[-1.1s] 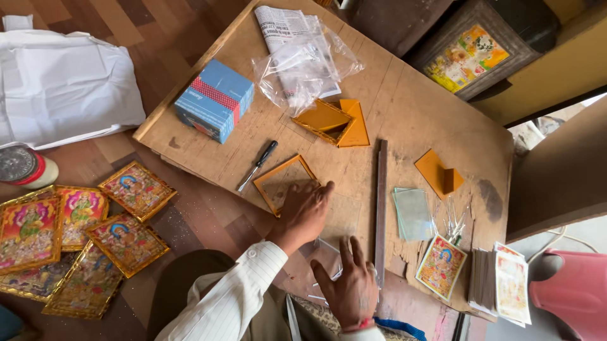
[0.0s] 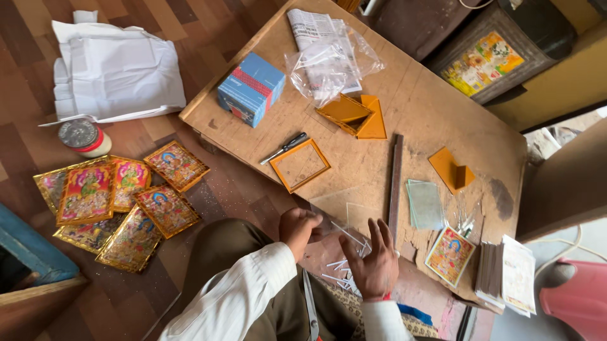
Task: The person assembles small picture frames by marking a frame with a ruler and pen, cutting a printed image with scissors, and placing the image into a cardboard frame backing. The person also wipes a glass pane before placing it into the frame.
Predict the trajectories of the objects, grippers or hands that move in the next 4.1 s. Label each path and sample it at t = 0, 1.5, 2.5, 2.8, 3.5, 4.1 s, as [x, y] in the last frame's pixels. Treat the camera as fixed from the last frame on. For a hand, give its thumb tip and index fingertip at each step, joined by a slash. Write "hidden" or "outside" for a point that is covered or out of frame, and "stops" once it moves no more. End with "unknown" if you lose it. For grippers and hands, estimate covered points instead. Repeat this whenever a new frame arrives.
clear rectangular pane: [336, 208] hidden [359, 250] [365, 228] [352, 211] [353, 205]
clear rectangular pane: [366, 227] [406, 299] outside [408, 327] [352, 260] [349, 245]
left hand: [319, 216]/[315, 217] [354, 252]/[339, 212] [351, 237]/[350, 231] [357, 228]/[367, 227] [337, 204]/[349, 189] [341, 197]/[351, 189]
right hand: [343, 238]/[373, 220] [408, 320]/[409, 302] outside/[413, 309] [433, 332]/[393, 289] [323, 258]/[358, 235] [331, 239]/[362, 219]

